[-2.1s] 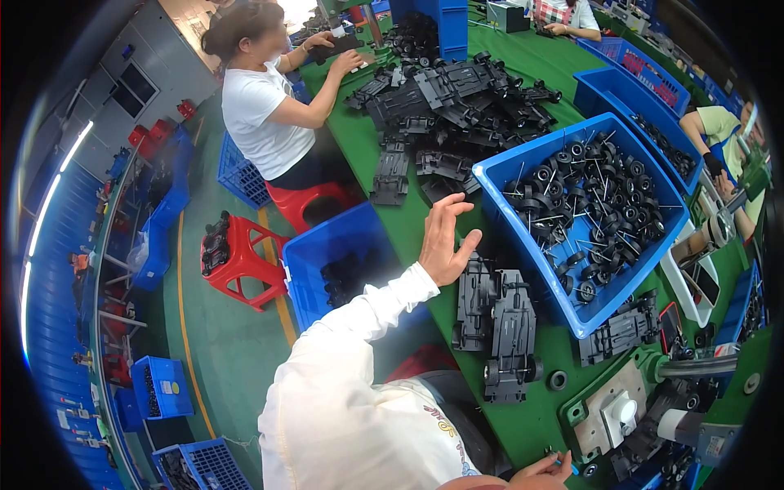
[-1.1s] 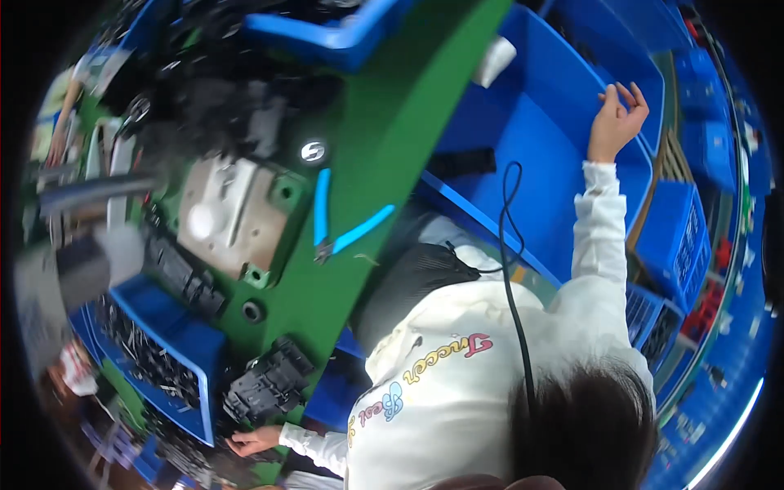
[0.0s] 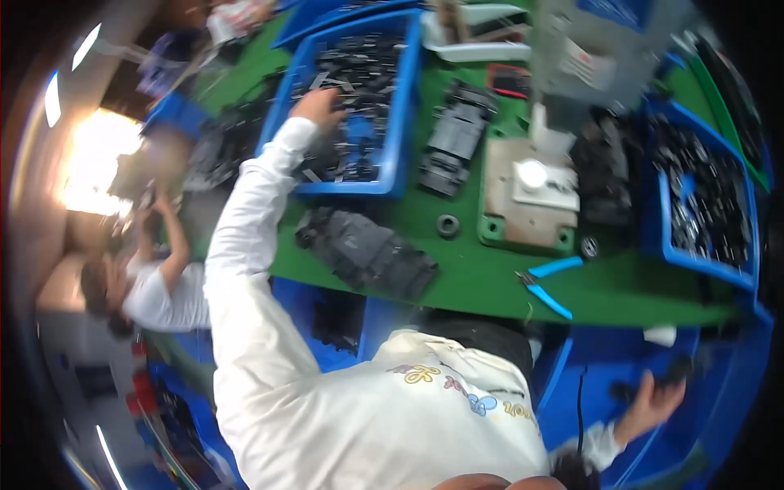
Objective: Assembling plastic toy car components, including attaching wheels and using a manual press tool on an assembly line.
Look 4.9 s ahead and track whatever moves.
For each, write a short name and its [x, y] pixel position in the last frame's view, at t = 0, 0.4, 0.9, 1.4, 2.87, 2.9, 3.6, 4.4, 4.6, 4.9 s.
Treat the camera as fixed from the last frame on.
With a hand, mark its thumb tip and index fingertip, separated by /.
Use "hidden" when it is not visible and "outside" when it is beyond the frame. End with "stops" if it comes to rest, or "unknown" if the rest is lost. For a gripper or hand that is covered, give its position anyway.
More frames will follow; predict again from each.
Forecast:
black toy car chassis: [655, 380] [539, 261] [467, 231] [500, 266] [518, 284] [520, 282] [523, 286] [526, 274] [520, 275] [518, 279]
black wheel with metal axle: hidden hidden [382, 210] [403, 238] [402, 236] [401, 236] [410, 242] [425, 227] [419, 226] [406, 237]
left hand: [342, 111]/[336, 96] [340, 112]/[324, 94] [394, 216]/[386, 194] [412, 255]/[409, 217] [406, 251]/[402, 218] [406, 251]/[402, 218] [424, 252]/[410, 216] [441, 242]/[419, 200] [428, 231]/[416, 201] [426, 251]/[400, 209]
right hand: [645, 378]/[673, 373] [514, 306]/[563, 239] [467, 255]/[446, 199] [477, 247]/[520, 185] [493, 277]/[532, 202] [493, 277]/[533, 202] [510, 284]/[550, 203] [525, 282]/[570, 200] [515, 281]/[564, 202] [503, 282]/[551, 203]

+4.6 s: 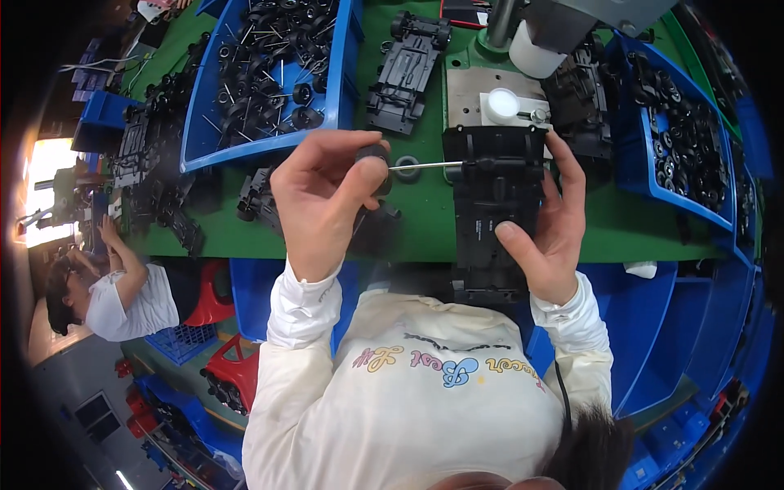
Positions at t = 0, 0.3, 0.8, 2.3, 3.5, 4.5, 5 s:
black toy car chassis: [495, 214] [485, 218] [457, 217] [405, 187] [386, 189] [394, 189] [448, 178]
black wheel with metal axle: [375, 169] [360, 185] [342, 182] [355, 112] [348, 120] [360, 119] [436, 91]
left hand: [386, 173]/[367, 139] [387, 198]/[348, 150] [357, 186]/[336, 150] [403, 164]/[350, 105] [381, 169]/[339, 114] [392, 168]/[351, 109] [455, 145]/[423, 77]
right hand: [501, 223]/[551, 127] [486, 225]/[534, 129] [461, 224]/[506, 131] [616, 151]/[624, 104] [655, 137]/[650, 117] [505, 103]/[506, 83] [536, 136]/[540, 113]

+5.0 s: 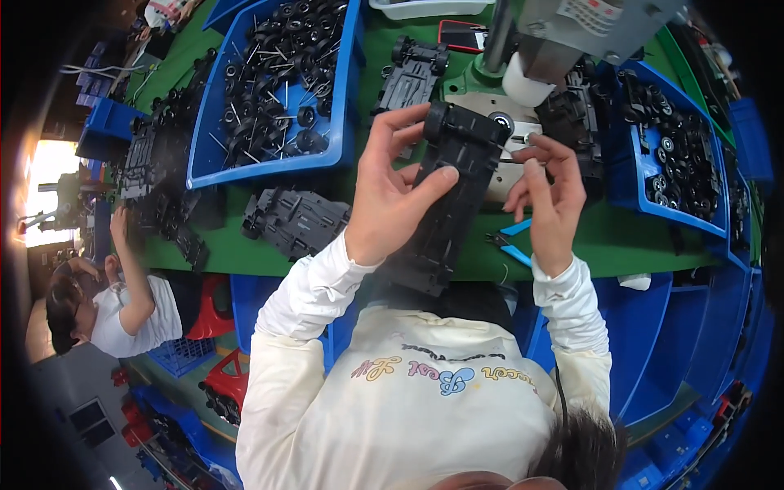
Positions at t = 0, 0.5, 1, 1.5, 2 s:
black toy car chassis: [447, 202] [435, 137] [434, 116] [474, 106] [478, 97]
black wheel with metal axle: [436, 120] [489, 96] [487, 63] hidden hidden
left hand: [453, 172]/[424, 107] [452, 125]/[492, 81] [465, 102]/[484, 38] [473, 114]/[504, 38] [472, 99]/[502, 37]
right hand: [529, 161]/[533, 138] [536, 133]/[544, 101] [504, 139]/[516, 94] [520, 117]/[520, 91] [523, 103]/[519, 94]

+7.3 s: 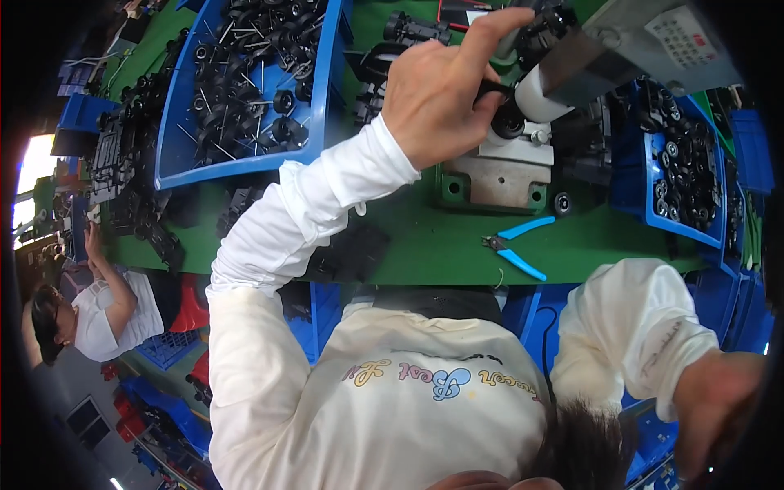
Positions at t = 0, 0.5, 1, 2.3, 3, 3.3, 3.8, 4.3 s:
black toy car chassis: [410, 73] [481, 96] [460, 189] [425, 220] [110, 159] [122, 142] [118, 167] hidden
black wheel with metal axle: hidden hidden [472, 114] [373, 143] [81, 149] hidden hidden hidden
black wheel with silver hub: [508, 124] [510, 125] [571, 217] [499, 204] hidden hidden hidden hidden
black toy car chassis with two wheels: [343, 251] [343, 251] [343, 251] [343, 251] [343, 251] [343, 251] [343, 251] [313, 239]
left hand: [488, 93]/[526, 17] [468, 104]/[515, 47] [458, 210]/[429, 66] [404, 242]/[358, 122] [104, 138]/[78, 135] [101, 134]/[95, 138] [79, 160]/[85, 155] [198, 242]/[177, 237]

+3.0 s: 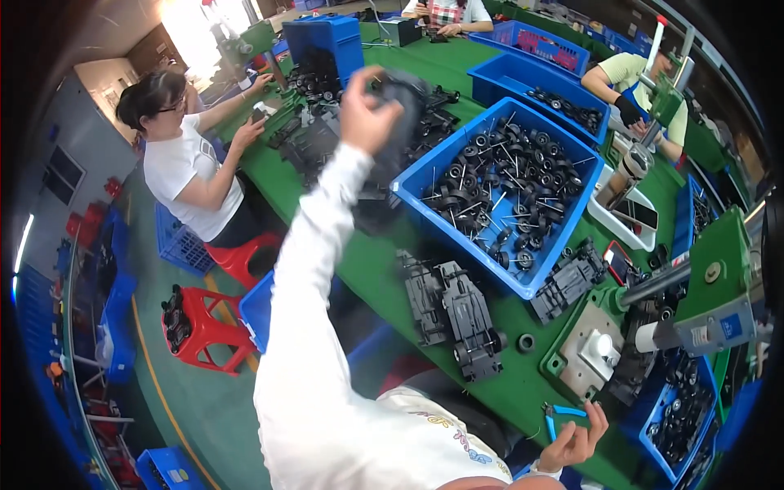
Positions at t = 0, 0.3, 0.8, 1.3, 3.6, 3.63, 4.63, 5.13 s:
black toy car chassis: [394, 129] [351, 108] [338, 121] hidden hidden hidden hidden hidden
black toy car chassis with two wheels: [469, 321] [469, 321] [469, 321] [488, 326] [534, 357] [535, 358] [543, 331] [523, 345]
blue-handled cutters: [556, 416] [556, 416] [556, 416] [556, 416] [557, 399] [558, 398] [558, 391] [523, 396]
left hand: [398, 108]/[382, 74] [344, 81]/[333, 75] [328, 76]/[328, 77] [390, 252]/[384, 233] [539, 323]/[550, 346] [541, 324]/[551, 346] [525, 339]/[526, 337] [505, 344]/[516, 343]
right hand: [573, 423]/[569, 428] [576, 415]/[571, 419] [494, 380]/[520, 348] [468, 369]/[494, 337] [504, 423]/[553, 399] [505, 420]/[553, 398] [572, 395]/[556, 373] [504, 413]/[516, 399]

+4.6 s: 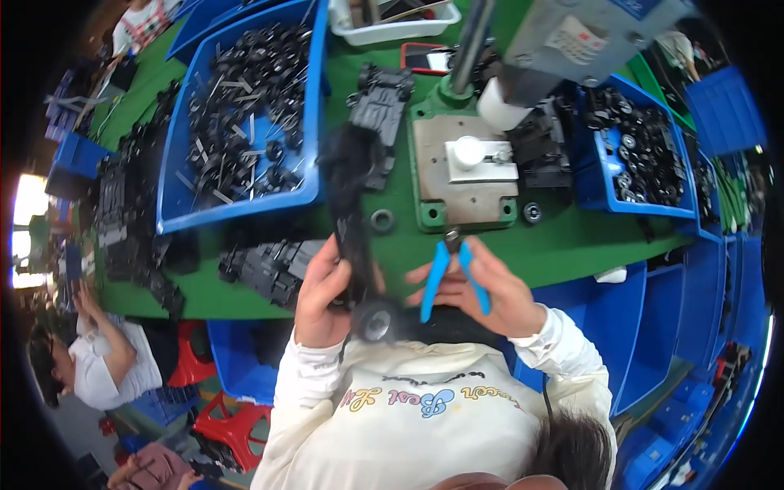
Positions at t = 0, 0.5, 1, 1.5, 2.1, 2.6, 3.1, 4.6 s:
black toy car chassis with two wheels: [355, 233] [352, 260] [350, 238] [376, 244] [369, 247] [364, 248] [341, 228] [380, 195]
blue-handled cutters: [453, 265] [425, 295] [462, 283] [497, 288] [459, 307] [447, 307] [501, 261] [481, 209]
left hand: [346, 258]/[359, 243] [338, 276]/[356, 257] [337, 273]/[340, 227] [376, 291]/[379, 216] [383, 305]/[373, 228] [381, 305]/[369, 232] [336, 247]/[337, 203] [424, 258]/[387, 202]
right hand: [476, 255]/[437, 243] [417, 331]/[423, 301] [461, 292]/[438, 259] [502, 319]/[502, 262] [491, 335]/[520, 305] [485, 331]/[503, 306] [513, 280]/[537, 258] [451, 220]/[484, 222]

